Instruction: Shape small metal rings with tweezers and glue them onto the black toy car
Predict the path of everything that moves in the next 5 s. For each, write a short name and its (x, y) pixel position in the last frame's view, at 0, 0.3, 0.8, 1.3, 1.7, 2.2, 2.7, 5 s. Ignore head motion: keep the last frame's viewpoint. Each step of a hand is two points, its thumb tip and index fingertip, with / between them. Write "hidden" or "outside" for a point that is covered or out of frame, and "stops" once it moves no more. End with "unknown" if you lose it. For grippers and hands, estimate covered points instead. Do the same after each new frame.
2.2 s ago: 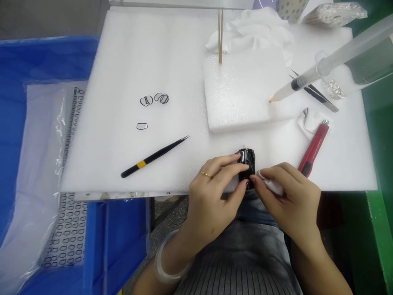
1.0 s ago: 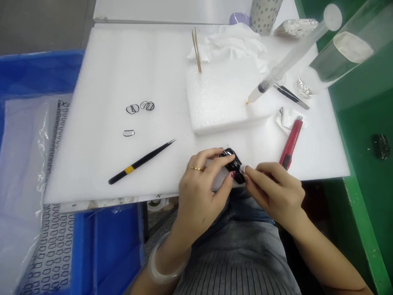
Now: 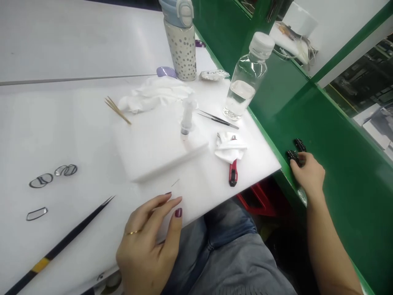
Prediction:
black toy car: (292, 157) (297, 170) stops
black toy car: (300, 145) (304, 146) (169, 197) (163, 210) (172, 208) (173, 216) (167, 215) (180, 211)
glue syringe with orange tip: (187, 120) (187, 120) (187, 120) (187, 120) (187, 120) (198, 120) (225, 184) (196, 191)
short toothpick piece: (176, 182) (176, 182) (161, 176) (142, 168) (124, 161) (128, 158) stops
left hand: (172, 210)/(179, 201) (177, 212)/(184, 204) (188, 209)/(171, 195) (194, 206)/(166, 192) (190, 209)/(175, 190) (194, 219)/(184, 196) (195, 219)/(185, 193) (201, 212)/(186, 194)
right hand: (294, 158)/(299, 153) (304, 148)/(311, 140) (186, 198)/(185, 194) (182, 189)/(176, 186) (120, 159)/(122, 169) (175, 137)/(179, 131) (225, 175)/(227, 202) (185, 204)/(207, 209)

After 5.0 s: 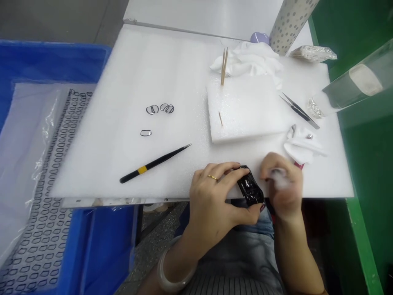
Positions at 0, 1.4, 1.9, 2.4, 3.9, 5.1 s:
black toy car: (251, 188) (253, 186) (247, 185) (248, 179) (245, 175) (245, 175)
small white wiping cloth: (303, 146) (303, 146) (300, 148) (296, 149) (349, 185) (254, 196)
glue syringe with orange tip: (278, 178) (329, 243) (313, 92) (306, 93) stops
left hand: (255, 197)/(249, 173) (262, 194)/(248, 173) (250, 196)/(246, 176) (237, 190)/(244, 170) (219, 172)/(219, 164) (250, 195)/(243, 188)
right hand: (288, 189)/(284, 202) (312, 225)/(318, 255) (391, 40)/(271, 104) (302, 146)/(297, 143) outside/(371, 187) (266, 199)/(254, 198)

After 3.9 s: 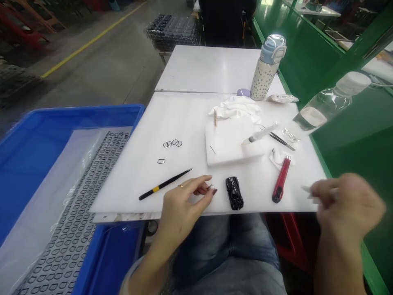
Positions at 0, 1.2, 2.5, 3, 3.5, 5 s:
black toy car: (234, 193) (234, 193) (233, 190) (234, 191) (234, 190) (279, 185)
small white wiping cloth: (314, 193) (233, 203) (254, 202) (253, 202) (252, 200) (270, 169)
left hand: (212, 189)/(213, 183) (226, 198)/(225, 197) (237, 200)/(239, 197) (230, 197)/(232, 188) (227, 196)/(231, 191) (241, 208)/(233, 180)
right hand: (345, 172)/(327, 194) (238, 202)/(230, 201) (244, 198)/(244, 197) (243, 196)/(244, 200) (241, 196)/(247, 204) (255, 193)/(254, 180)

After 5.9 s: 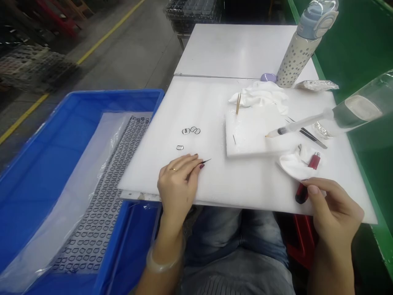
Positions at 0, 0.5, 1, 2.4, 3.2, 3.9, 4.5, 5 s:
black tweezers with yellow band: (196, 165) (218, 196) (225, 198) (230, 201) (248, 205) (251, 202) (252, 190) (242, 191)
black and silver tweezers: (309, 134) (309, 134) (309, 134) (309, 134) (309, 134) (309, 134) (300, 130) (354, 144)
left hand: (199, 164)/(203, 162) (225, 181)/(225, 178) (227, 184)/(228, 186) (233, 188)/(231, 189) (257, 192)/(254, 189) (269, 174)/(266, 189) (265, 176)/(269, 191) (257, 172)/(261, 190)
right hand: (308, 186)/(305, 185) (317, 188)/(321, 181) (315, 189)/(319, 182) (313, 187)/(315, 183) (332, 172)/(325, 173) (316, 147)/(314, 159) (309, 134)/(309, 140) (348, 148)/(352, 145)

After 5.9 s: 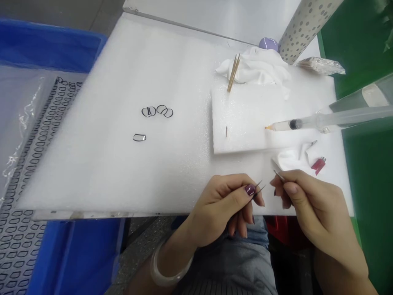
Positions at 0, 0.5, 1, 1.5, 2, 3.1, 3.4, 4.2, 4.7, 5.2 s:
black and silver tweezers: (287, 183) (277, 187) (275, 188) (276, 188) (275, 189) (280, 194) (287, 187) (280, 189) (282, 191) (285, 191)
left hand: (256, 183)/(262, 207) (256, 185)/(260, 207) (255, 186)/(260, 208) (258, 185)/(267, 205) (262, 186)/(267, 207) (264, 189)/(265, 212) (263, 186)/(262, 210) (257, 179)/(258, 206) (259, 182)/(259, 206) (261, 185)/(261, 209)
right hand: (284, 182)/(275, 186) (269, 183)/(263, 200) (270, 184)/(264, 199) (269, 184)/(265, 199) (269, 184)/(265, 201) (267, 188)/(265, 209) (285, 177)/(270, 187) (265, 187)/(259, 192) (266, 187)/(260, 194) (267, 186)/(263, 198)

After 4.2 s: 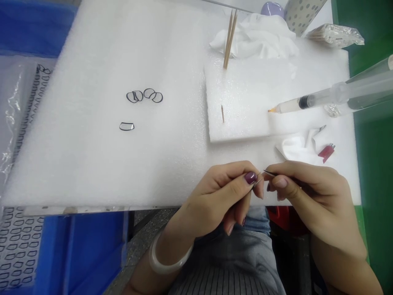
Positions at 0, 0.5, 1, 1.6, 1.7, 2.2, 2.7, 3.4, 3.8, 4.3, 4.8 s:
black tweezers with yellow band: (251, 186) (252, 187) (253, 188) (255, 188) (255, 189) (255, 189) (256, 192) (245, 192) (248, 194) stops
black and silver tweezers: (286, 179) (288, 181) (292, 181) (293, 164) (293, 169) (290, 186) (285, 186) (299, 175) (296, 179) (285, 187) (281, 186)
left hand: (260, 169)/(260, 199) (262, 172)/(262, 198) (264, 175)/(265, 202) (266, 175)/(264, 201) (266, 175)/(264, 201) (265, 177)/(265, 204) (266, 180)/(267, 208) (274, 183)/(279, 200) (266, 183)/(276, 186) (262, 180)/(270, 180) (261, 181)/(268, 180)
right hand: (269, 177)/(262, 183) (270, 178)/(263, 185) (271, 176)/(267, 189) (286, 166)/(282, 174) (285, 169)/(282, 177) (271, 179)/(268, 191) (270, 182)/(270, 197) (296, 173)/(284, 175) (290, 183)/(286, 179) (282, 186)/(278, 195) (277, 182)/(283, 204)

